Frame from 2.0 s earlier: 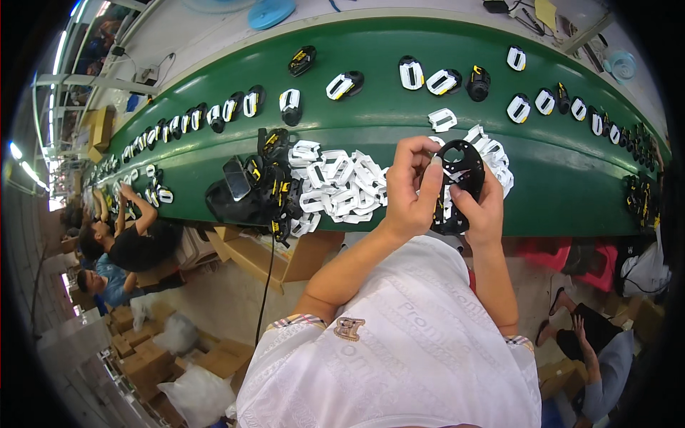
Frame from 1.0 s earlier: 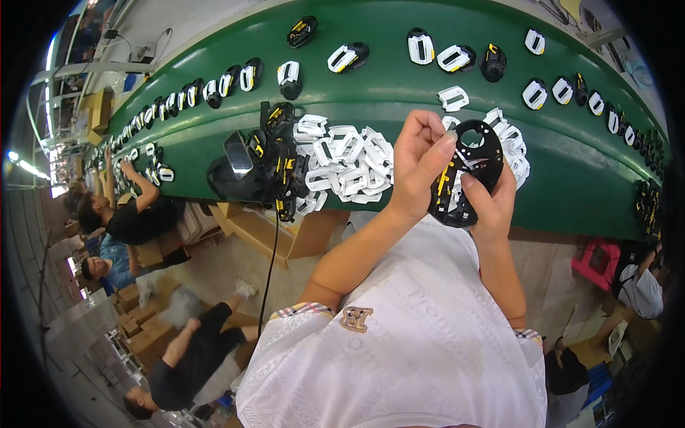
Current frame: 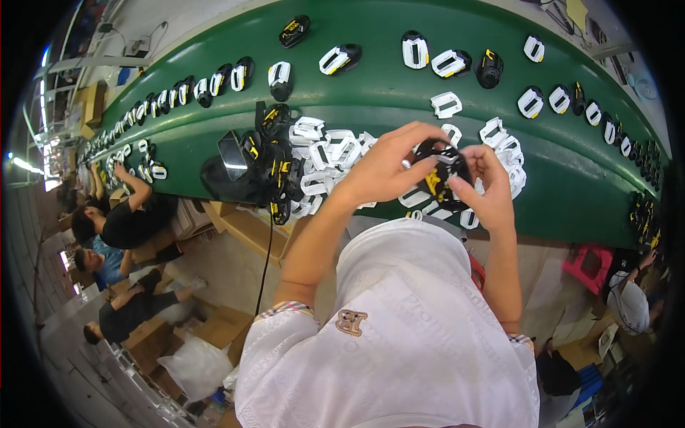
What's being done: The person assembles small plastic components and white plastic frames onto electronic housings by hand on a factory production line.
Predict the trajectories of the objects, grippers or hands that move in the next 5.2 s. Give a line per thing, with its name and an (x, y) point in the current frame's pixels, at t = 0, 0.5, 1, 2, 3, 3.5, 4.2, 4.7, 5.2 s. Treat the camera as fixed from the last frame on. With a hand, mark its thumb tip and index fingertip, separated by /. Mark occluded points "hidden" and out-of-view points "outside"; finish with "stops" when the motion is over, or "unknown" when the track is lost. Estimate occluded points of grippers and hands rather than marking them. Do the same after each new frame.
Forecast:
black and yellow housing with white frame: (441, 173) (375, 61) (366, 57) stops
white plastic frame: (446, 105) (444, 106) (446, 120) (491, 217) (506, 232) (513, 236) (527, 238) (534, 220) (533, 208)
left hand: (435, 161)/(445, 141) (374, 90)/(367, 77) (437, 123)/(439, 120) (488, 198)/(477, 217) (503, 219)/(495, 227) (515, 223)/(508, 229) (525, 225)/(519, 232) (535, 211)/(527, 218) (531, 191)/(523, 202)
right hand: (453, 180)/(463, 159) (450, 124)/(456, 106) (460, 132)/(456, 122) (500, 213)/(492, 221) (525, 219)/(506, 238) (532, 219)/(512, 238) (547, 225)/(519, 230) (550, 206)/(525, 215) (546, 183)/(524, 195)

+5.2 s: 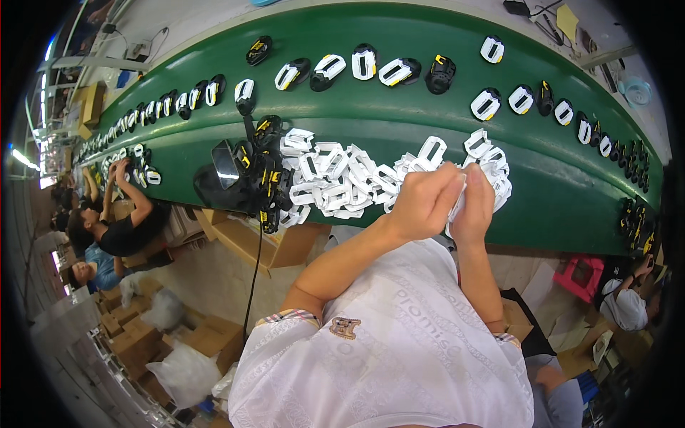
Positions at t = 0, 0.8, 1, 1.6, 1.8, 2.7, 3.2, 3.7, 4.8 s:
white plastic frame: (461, 193) (453, 174) (458, 170) (477, 203) (471, 219) (539, 230) (506, 191) (493, 192) (473, 163)
black and yellow housing: (440, 74) (440, 74) (440, 74) (434, 72) (434, 75) (509, 194) (498, 196) (485, 201) (463, 172)
left hand: (457, 176)/(453, 189) (451, 163)/(445, 173) (457, 161)/(449, 170) (443, 82)/(427, 58) (446, 86)/(424, 64) (503, 191)/(505, 171) (498, 200)/(495, 191) (494, 194)/(486, 191) (476, 169)/(463, 163)
right hand: (479, 169)/(458, 184) (466, 160)/(455, 179) (473, 157)/(461, 174) (474, 194)/(472, 197) (468, 212)/(466, 218) (537, 238)/(546, 223) (509, 207)/(519, 187) (494, 202)/(499, 181) (485, 164)/(473, 176)

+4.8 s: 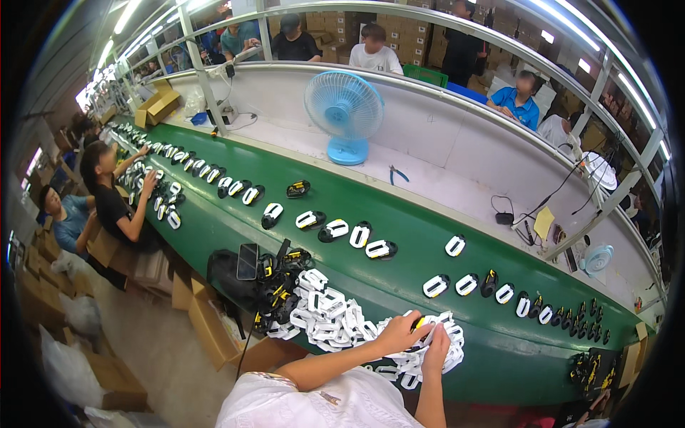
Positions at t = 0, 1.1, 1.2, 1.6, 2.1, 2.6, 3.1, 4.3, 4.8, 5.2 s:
black and yellow housing: (422, 325) (430, 318) (431, 319) (432, 323) (425, 312) (413, 321) (426, 301) (424, 307) (429, 307) (420, 308)
left hand: (431, 326)/(423, 322) (438, 322)/(428, 316) (440, 323)/(430, 319) (440, 328)/(433, 321) (417, 335)/(428, 327) (415, 304)/(413, 303) (417, 289)/(417, 299) (424, 285)/(418, 282) (428, 290)/(422, 285) (420, 294)/(413, 285)
right hand: (439, 325)/(428, 333) (459, 299)/(444, 311) (461, 299)/(446, 313) (462, 304)/(445, 315) (441, 323)/(432, 320) (417, 331)/(417, 321) (440, 307)/(430, 307) (444, 304)/(435, 296) (447, 304)/(440, 296) (432, 307)/(425, 305)

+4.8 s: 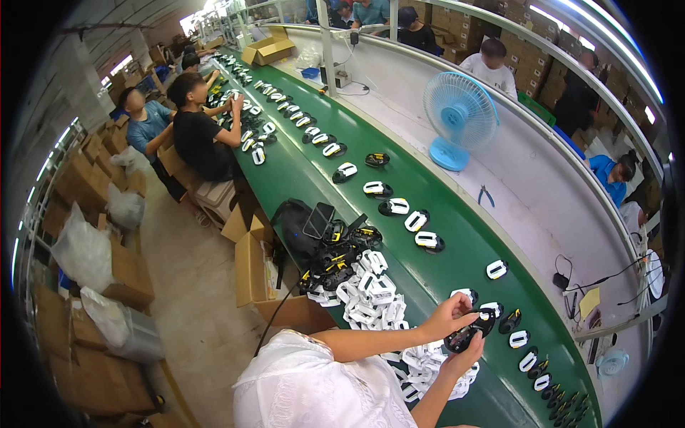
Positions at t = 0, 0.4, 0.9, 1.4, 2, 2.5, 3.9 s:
black and yellow housing: (470, 330) (463, 327) (463, 332) (467, 348) (444, 343) (426, 247) (428, 247)
white plastic frame: hidden hidden (445, 337) (445, 337) (445, 337) (434, 329) (440, 330)
left hand: (476, 314)/(473, 307) (468, 314)/(466, 304) (468, 311)/(470, 298) (472, 324)/(473, 323) (422, 351)/(440, 341) (421, 245)/(419, 238) (447, 324)/(441, 329)
right hand: (484, 334)/(480, 324) (470, 331)/(464, 327) (459, 325)/(448, 329) (474, 352)/(462, 349) (460, 343)/(444, 339) (437, 333)/(449, 324) (451, 334)/(438, 336)

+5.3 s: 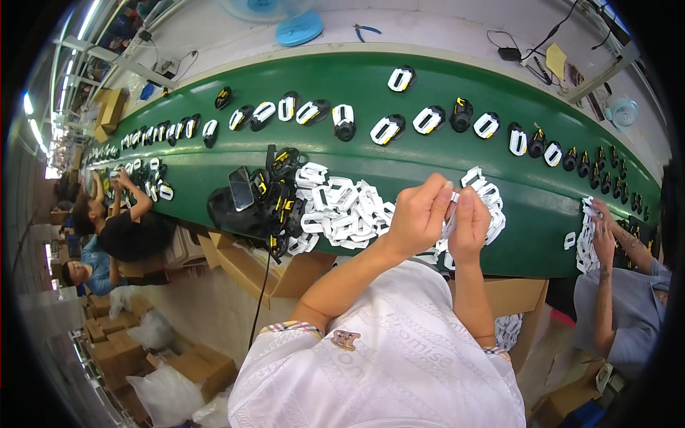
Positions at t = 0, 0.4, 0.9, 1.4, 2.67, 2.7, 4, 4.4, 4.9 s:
white plastic frame: (453, 203) (458, 212) (468, 220) (468, 215) (467, 210) (467, 210) (478, 172) (467, 183) (462, 217)
black and yellow housing: (461, 114) (461, 114) (461, 114) (461, 114) (461, 114) (461, 114) (455, 172) (461, 177) (482, 228)
left hand: (450, 188)/(446, 201) (456, 195)/(454, 205) (464, 202)/(464, 210) (465, 197)/(464, 208) (464, 195)/(462, 205) (464, 194)/(462, 205) (451, 161)/(452, 157) (460, 188)/(460, 179) (467, 213)/(462, 214)
right hand: (468, 195)/(457, 215) (474, 199)/(462, 220) (485, 210)/(468, 227) (486, 201)/(471, 222) (484, 200)/(469, 219) (484, 200)/(470, 219) (491, 172)/(495, 155) (469, 196)/(477, 167) (470, 224)/(463, 214)

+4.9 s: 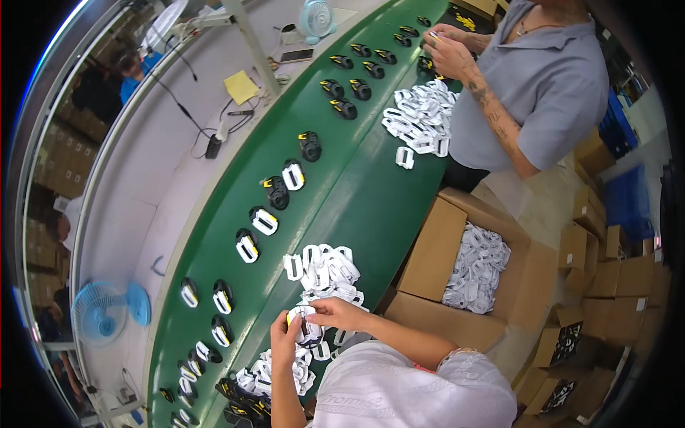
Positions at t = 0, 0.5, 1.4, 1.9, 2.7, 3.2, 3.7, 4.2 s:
white plastic frame: (305, 319) (313, 324) (298, 344) (295, 350) hidden hidden hidden hidden
black and yellow housing: (305, 328) (314, 336) (296, 360) (282, 367) (246, 380) (261, 366) (262, 364) (261, 359)
left hand: (301, 316)/(304, 316) (314, 327)/(312, 322) (290, 347)/(303, 352) (281, 350)/(292, 352) (233, 358)/(246, 334) (256, 344)/(257, 331) (257, 342)/(249, 338) (259, 342)/(248, 341)
right hand: (312, 318)/(304, 316) (320, 331)/(311, 323) (304, 357)/(304, 347) (308, 363)/(302, 351) (291, 345)/(276, 354) (290, 337)/(288, 332) (292, 335)/(284, 331) (287, 337)/(278, 327)

